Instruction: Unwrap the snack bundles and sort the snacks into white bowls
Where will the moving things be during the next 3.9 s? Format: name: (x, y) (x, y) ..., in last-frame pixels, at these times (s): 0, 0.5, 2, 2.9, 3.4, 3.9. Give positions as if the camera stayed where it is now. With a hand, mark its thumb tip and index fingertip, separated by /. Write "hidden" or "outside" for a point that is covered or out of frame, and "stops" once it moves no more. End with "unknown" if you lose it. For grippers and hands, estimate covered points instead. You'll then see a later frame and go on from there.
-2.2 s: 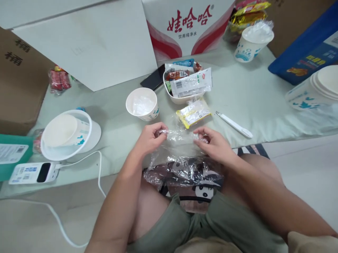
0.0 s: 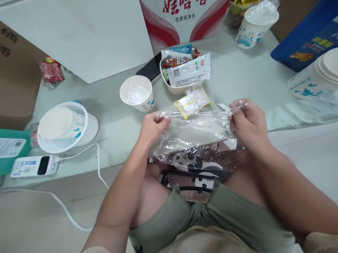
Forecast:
clear plastic wrap sheet: (196, 135) (205, 134) (191, 131) (194, 128) (199, 128) (203, 127)
left hand: (169, 118)/(164, 123) (161, 124)/(155, 128) (154, 103)/(157, 110) (161, 117)/(167, 120) (168, 112)/(169, 118) (165, 122)/(162, 112)
right hand: (230, 109)/(229, 110) (237, 107)/(237, 105) (227, 108)/(224, 113) (227, 111)/(235, 110) (230, 109)/(232, 106) (240, 102)/(245, 102)

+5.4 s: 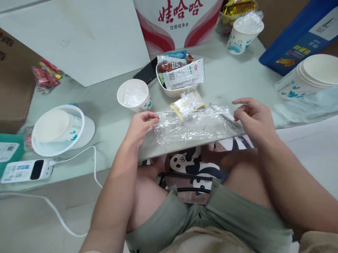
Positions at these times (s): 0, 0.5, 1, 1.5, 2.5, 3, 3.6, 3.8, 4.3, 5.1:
clear plastic wrap sheet: (195, 125) (195, 128) (194, 123) (191, 123) (189, 123) (184, 118) (186, 126) (183, 136) (184, 117) (181, 122)
left hand: (161, 121)/(158, 119) (165, 125)/(164, 124) (160, 121)/(160, 118) (162, 123)/(162, 120) (161, 116)/(159, 114) (156, 112)/(154, 111) (155, 117)/(150, 113) (161, 127)/(158, 121) (136, 103)/(157, 109) (178, 125)/(179, 125)
right hand: (234, 112)/(230, 105) (226, 107)/(233, 107) (236, 97)/(239, 103) (231, 106)/(240, 112) (215, 117)/(223, 119) (222, 107)/(228, 112) (238, 101)/(246, 94) (189, 119)/(190, 102) (188, 116)/(192, 116) (186, 121)/(184, 121)

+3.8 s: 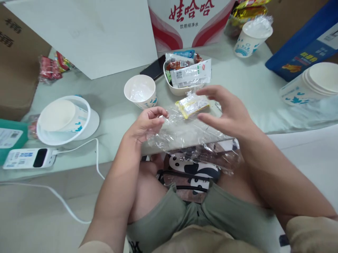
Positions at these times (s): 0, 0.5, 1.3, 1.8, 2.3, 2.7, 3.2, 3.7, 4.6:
clear plastic wrap sheet: (187, 134) (189, 115) (187, 120) (186, 125) (189, 129) (186, 138) (187, 126) (193, 126) (186, 122)
left hand: (167, 123)/(163, 117) (145, 98)/(163, 105) (184, 122)/(183, 122) (177, 121)/(165, 101) (179, 129)/(181, 121) (185, 133)/(179, 121) (183, 117)/(179, 114) (179, 124)/(177, 122) (189, 126)/(188, 120)
right hand: (196, 117)/(197, 100) (194, 113)/(197, 115) (191, 119)/(189, 119) (198, 120)/(194, 119) (198, 121)/(195, 121) (196, 123)/(196, 129) (191, 122)/(194, 119) (207, 121)/(200, 122) (191, 123)/(190, 118)

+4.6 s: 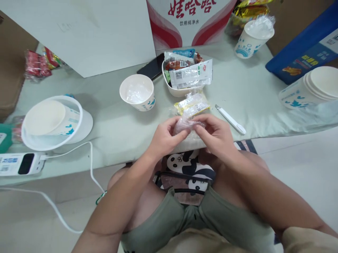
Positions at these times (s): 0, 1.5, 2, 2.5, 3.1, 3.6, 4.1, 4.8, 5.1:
clear plastic wrap sheet: (187, 126) (124, 94) hidden hidden hidden hidden hidden hidden hidden
white bowl filled with snacks: (185, 75) (185, 75) (185, 75) (185, 75) (181, 71) (203, 66) (247, 65) (251, 42) (245, 28)
yellow snack bundle: (192, 105) (192, 105) (189, 107) (183, 116) (186, 118) (186, 115) (193, 107) stops
left hand: (191, 131)/(189, 124) (98, 102)/(115, 117) (123, 102)/(135, 114) (177, 118)/(174, 123) (180, 121)/(179, 123) (180, 119)/(180, 122) (192, 106)/(190, 111) stops
right hand: (192, 127)/(192, 122) (116, 71)/(125, 83) (196, 111)/(193, 100) (188, 122)/(182, 117) (182, 90)/(178, 90) (200, 85)/(202, 85) (238, 83)/(237, 85) (244, 57)/(242, 57) (241, 43)/(241, 41)

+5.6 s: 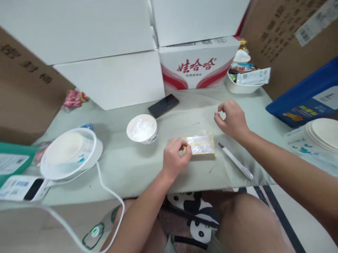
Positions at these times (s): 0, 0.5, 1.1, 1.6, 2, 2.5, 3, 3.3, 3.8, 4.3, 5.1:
yellow snack bundle: (199, 145) (200, 146) (200, 146) (200, 146) (200, 146) (200, 146) (200, 146) (197, 145) (196, 148) (220, 141) (186, 155)
white plastic bowl: (71, 159) (71, 159) (91, 151) (111, 145) (124, 143) (133, 136) (127, 143) (139, 137) (169, 128) (174, 125) (174, 125)
empty paper bowl with blue print: (66, 150) (66, 150) (82, 144) (106, 137) (98, 130) (79, 143) (82, 142) stops
paper bowl holding crumpled wrap: (143, 129) (143, 129) (143, 129) (143, 129) (143, 129) (172, 121) (200, 108) stops
left hand: (187, 145)/(187, 151) (58, 163)/(67, 167) (86, 158)/(84, 154) (105, 152)/(105, 149) (92, 147)/(92, 145) (80, 153)/(78, 148) (107, 147)/(108, 143) (126, 148)/(125, 139) (154, 134)/(152, 128) unknown
right hand: (218, 112)/(216, 113) (105, 154)/(107, 155) (98, 154)/(101, 145) (120, 150)/(124, 140) (130, 147)/(131, 138) (145, 143)/(148, 131) (160, 149)/(164, 146) (199, 145)/(199, 138) (197, 158)/(197, 137) (214, 158)/(234, 135) (196, 165)/(199, 160)

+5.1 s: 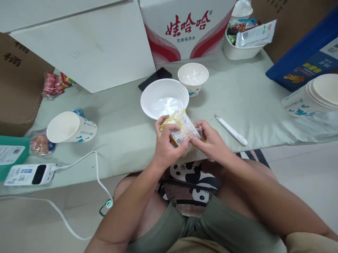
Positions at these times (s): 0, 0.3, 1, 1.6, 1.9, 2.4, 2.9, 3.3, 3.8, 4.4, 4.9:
yellow snack bundle: (181, 129) (183, 130) (198, 146) (190, 128) (177, 125) (196, 133) (191, 137) (189, 140) (189, 140) (187, 146) (190, 142)
white utility knife: (231, 130) (227, 125) (211, 131) (204, 138) (200, 143) (229, 114) (236, 117) stops
clear snack bundle wrapper: hidden hidden hidden hidden hidden hidden (209, 143) (222, 140) (213, 157) stops
left hand: (188, 140)/(178, 130) (183, 138)/(175, 126) (202, 146)/(197, 131) (191, 137)/(191, 136) (180, 131)/(177, 130) (197, 147)/(194, 132) (171, 132)/(174, 122) (165, 132)/(166, 126) (182, 142)/(183, 130) (175, 149)/(175, 157) (173, 153)/(170, 161)
right hand: (190, 136)/(194, 131) (223, 126)/(226, 120) (211, 134)/(206, 136) (202, 139)/(205, 150) (200, 149)/(204, 159) (233, 118)/(231, 115) (218, 140)/(211, 144) (250, 124)/(238, 123) (203, 136)/(198, 130) (189, 149)/(192, 136) (197, 138)/(199, 130)

